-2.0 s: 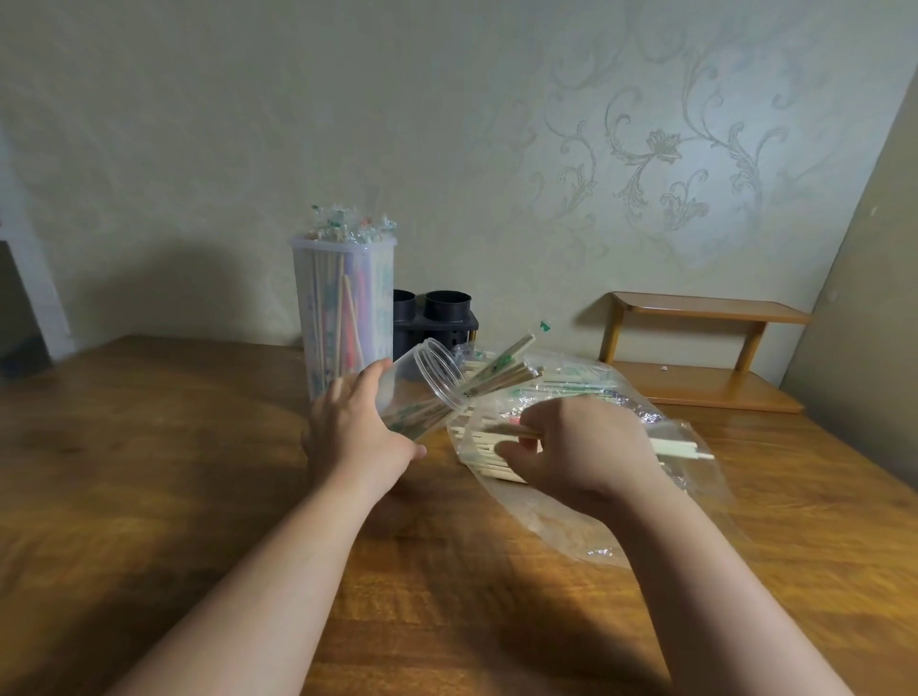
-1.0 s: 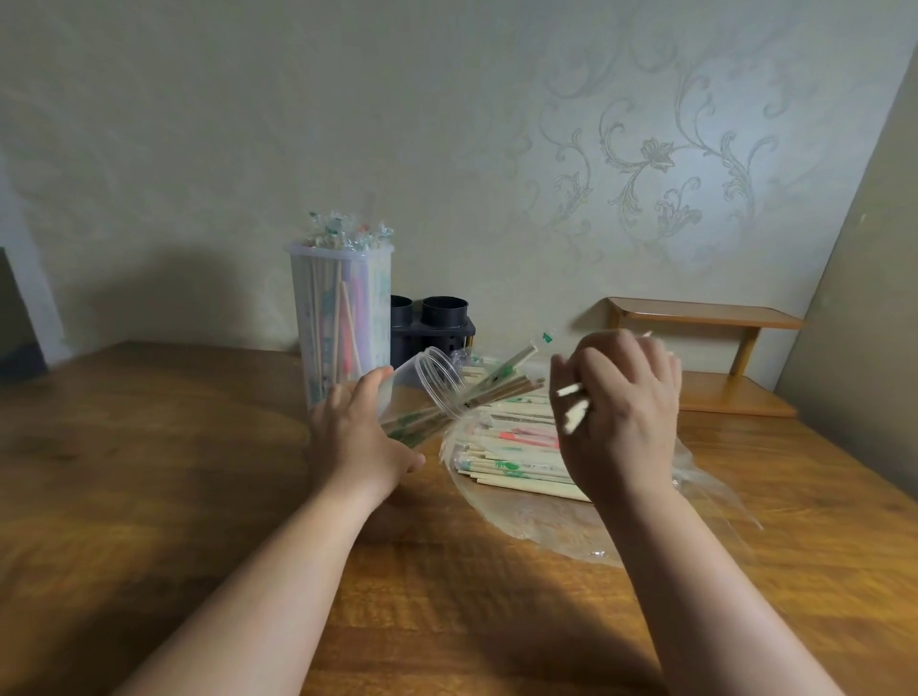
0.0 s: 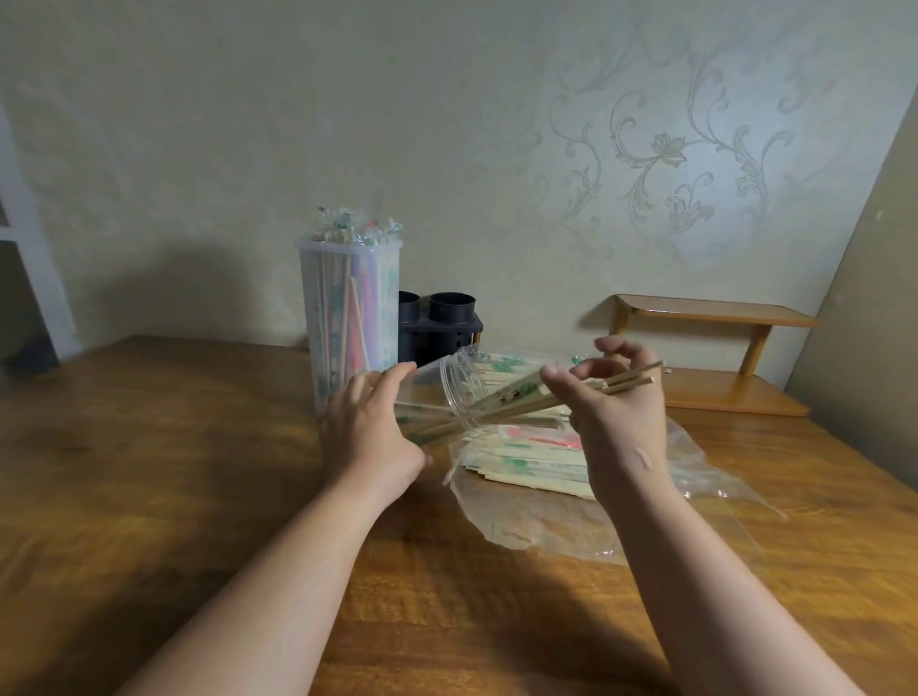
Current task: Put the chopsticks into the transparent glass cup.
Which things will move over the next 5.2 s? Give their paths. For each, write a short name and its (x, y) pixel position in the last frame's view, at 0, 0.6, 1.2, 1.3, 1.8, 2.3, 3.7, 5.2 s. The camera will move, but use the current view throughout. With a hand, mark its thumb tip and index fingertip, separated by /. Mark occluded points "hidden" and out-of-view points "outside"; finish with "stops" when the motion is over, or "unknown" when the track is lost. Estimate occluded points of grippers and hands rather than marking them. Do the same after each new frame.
small bunch of bare wooden chopsticks: (567, 396) (480, 406) (468, 403) stops
right hand: (545, 363)/(591, 349) (555, 366)/(541, 354) (581, 363)/(570, 403) (560, 374)/(546, 417) (519, 476)/(507, 490) (532, 488)/(506, 461) (523, 474)/(517, 480) (522, 458)/(519, 470)

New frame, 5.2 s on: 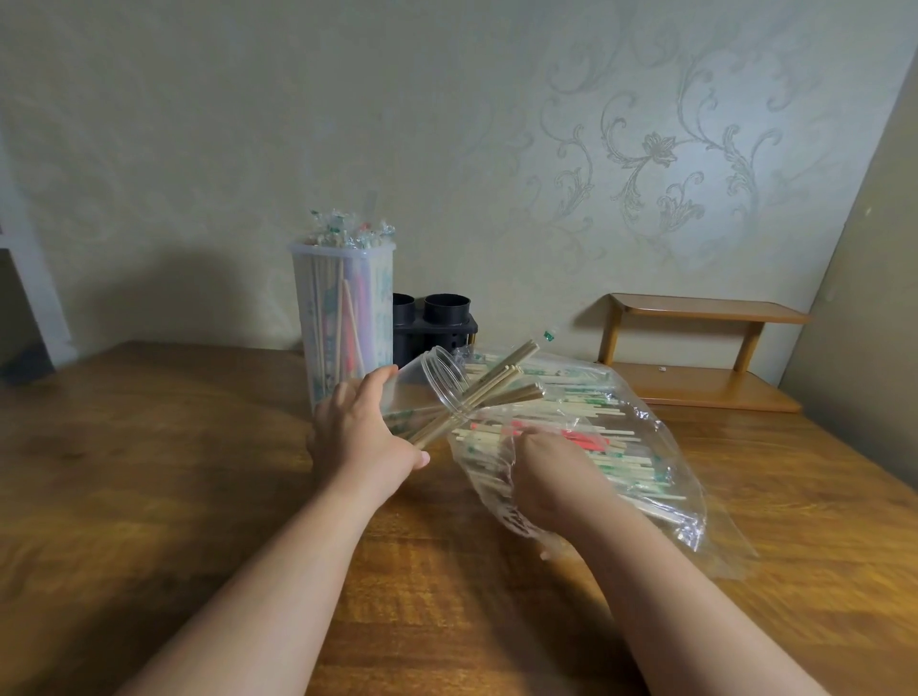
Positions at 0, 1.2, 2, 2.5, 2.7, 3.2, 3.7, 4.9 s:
bunch of chopsticks in green-printed wrappers: (567, 481) (614, 403) (592, 387) (522, 385) (497, 398) (481, 404) (471, 401) (470, 398)
right hand: (516, 458)/(513, 470) (541, 361)/(565, 403) (636, 339)/(595, 367) (574, 345)/(594, 354) (566, 357)/(584, 349) (550, 364)/(562, 344) (582, 367)/(571, 376) (518, 457)/(523, 477)

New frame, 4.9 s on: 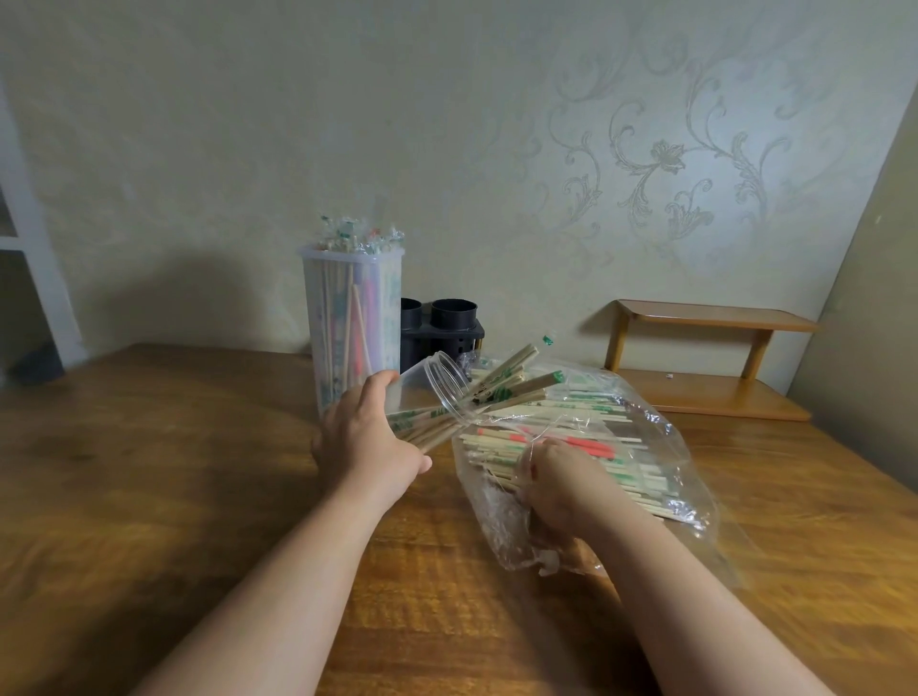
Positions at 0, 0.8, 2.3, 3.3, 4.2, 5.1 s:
bunch of chopsticks in green-printed wrappers: (478, 403) (478, 400) (475, 394) (473, 396) (485, 414) (491, 424)
small bunch of bare wooden chopsticks: hidden (579, 488) (591, 449) (598, 414) (628, 389) (529, 402)
right hand: (526, 463)/(531, 484) (520, 481)/(522, 485) (505, 437)/(547, 453) (544, 383)/(560, 386) (627, 344)/(599, 368) (553, 368)/(590, 364)

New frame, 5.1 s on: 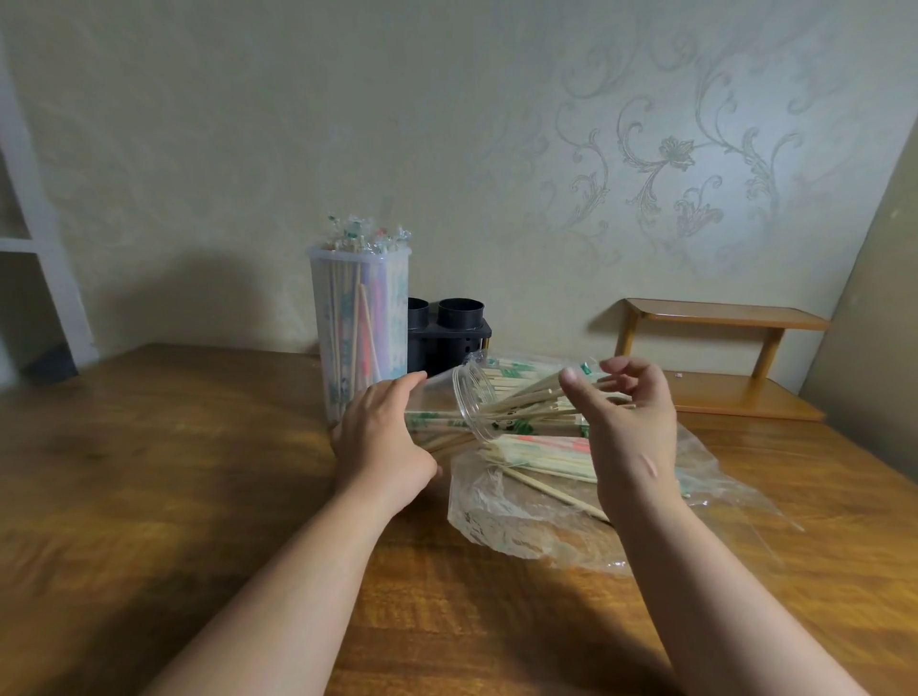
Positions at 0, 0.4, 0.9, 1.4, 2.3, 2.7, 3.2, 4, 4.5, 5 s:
clear round cup: (436, 410) (436, 410) (429, 405) (420, 401) stops
bunch of chopsticks in green-printed wrappers: (499, 423) (499, 423) (489, 415) (478, 402) (481, 397) (480, 396) (481, 396) (483, 399) (478, 392) (479, 392)
small bunch of bare wooden chopsticks: (538, 402) (505, 406) (487, 401) hidden hidden hidden hidden hidden hidden hidden
bunch of mixed wrapped and bare chopsticks: hidden hidden hidden hidden hidden hidden (580, 486) (589, 486) (618, 480) (625, 403)
left hand: (435, 458)/(416, 366) (435, 458)/(416, 366) (435, 457)/(408, 365) (430, 450)/(392, 365) stops
right hand: (562, 367)/(599, 363) (594, 359)/(569, 351) (592, 357)/(572, 344) (552, 437)/(549, 480) (511, 459)/(529, 491) (547, 482)/(536, 458) (524, 482)/(531, 472) (536, 480)/(531, 460) (536, 445)/(557, 459) (557, 413)/(576, 422)

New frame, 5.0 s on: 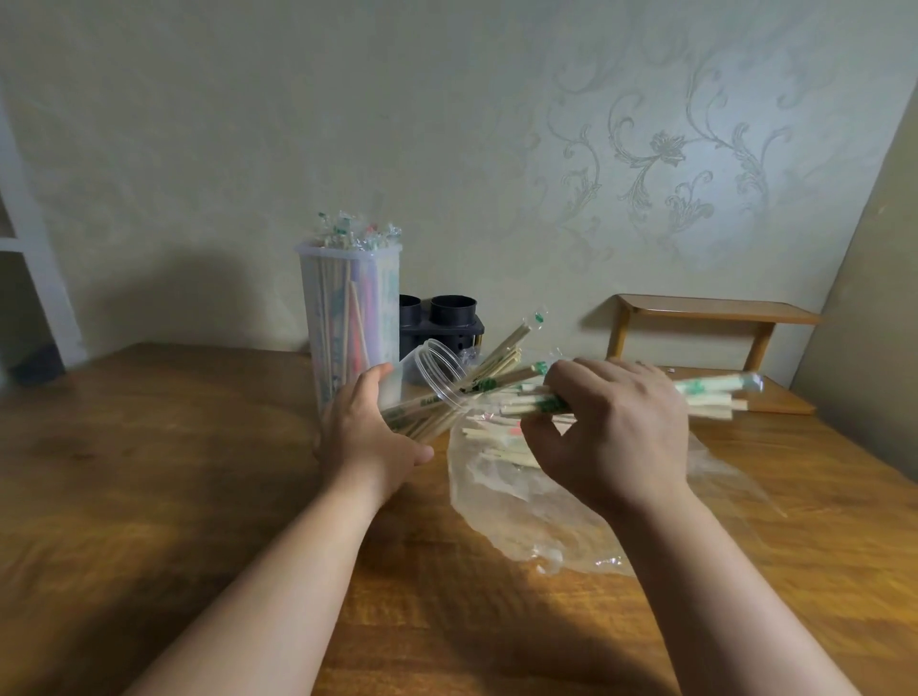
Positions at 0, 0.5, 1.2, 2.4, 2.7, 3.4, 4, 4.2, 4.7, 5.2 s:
clear round cup: (415, 393) (417, 396) (417, 397) (433, 409) (432, 408) (431, 409) (418, 396) stops
bunch of chopsticks in green-printed wrappers: (470, 389) (476, 398) (476, 398) (497, 423) (497, 425) (494, 425) (476, 401) stops
bunch of mixed wrapped and bare chopsticks: (614, 397) (602, 399) (595, 402) (571, 394) (547, 397) (494, 405) (471, 384) stops
left hand: (424, 444)/(384, 358) (429, 450)/(391, 362) (430, 452)/(392, 364) (429, 458)/(418, 364) (429, 459)/(416, 364) (429, 458)/(412, 360) (430, 448)/(392, 357) (430, 449)/(394, 359) stops
right hand: (546, 409)/(565, 417) (592, 337)/(598, 377) (577, 379)/(589, 421) (542, 358)/(580, 375) (603, 364)/(586, 362) (582, 371)/(559, 352) (552, 421)/(536, 441) (536, 442)/(535, 484) (521, 463)/(521, 501) (514, 525)/(528, 478)

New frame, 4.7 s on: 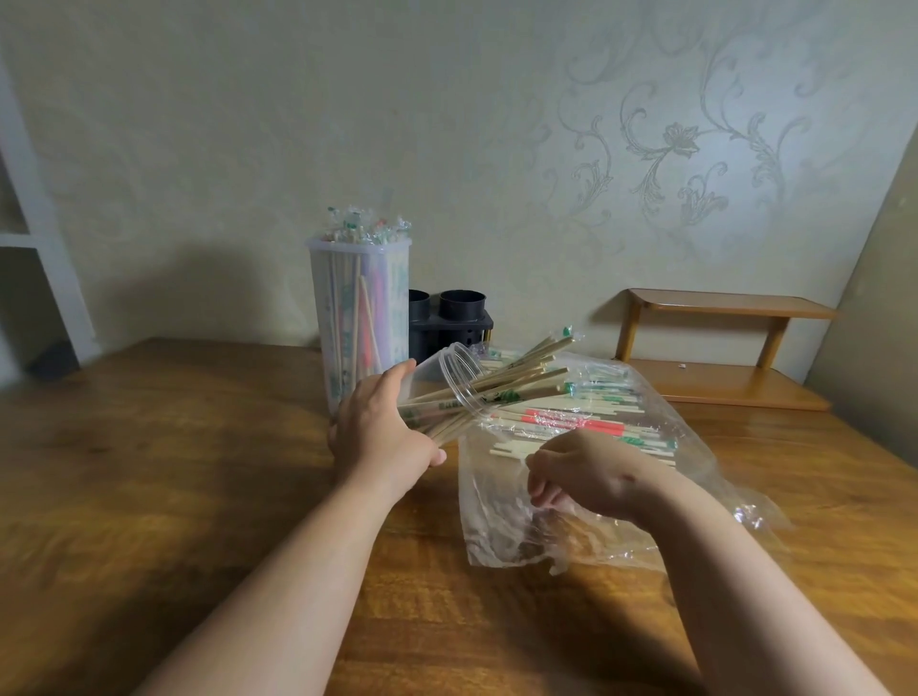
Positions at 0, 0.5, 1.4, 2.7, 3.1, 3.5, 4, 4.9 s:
handful of pale wooden chopsticks: hidden hidden (584, 461) (601, 492) (598, 493) (608, 495) (621, 483) (624, 409)
right hand: (533, 458)/(532, 496) (525, 521)/(540, 473) (514, 471)/(524, 428) (542, 473)/(542, 470) (538, 466)/(538, 470) (534, 478)/(546, 475) (515, 438)/(530, 445) (545, 381)/(575, 412)

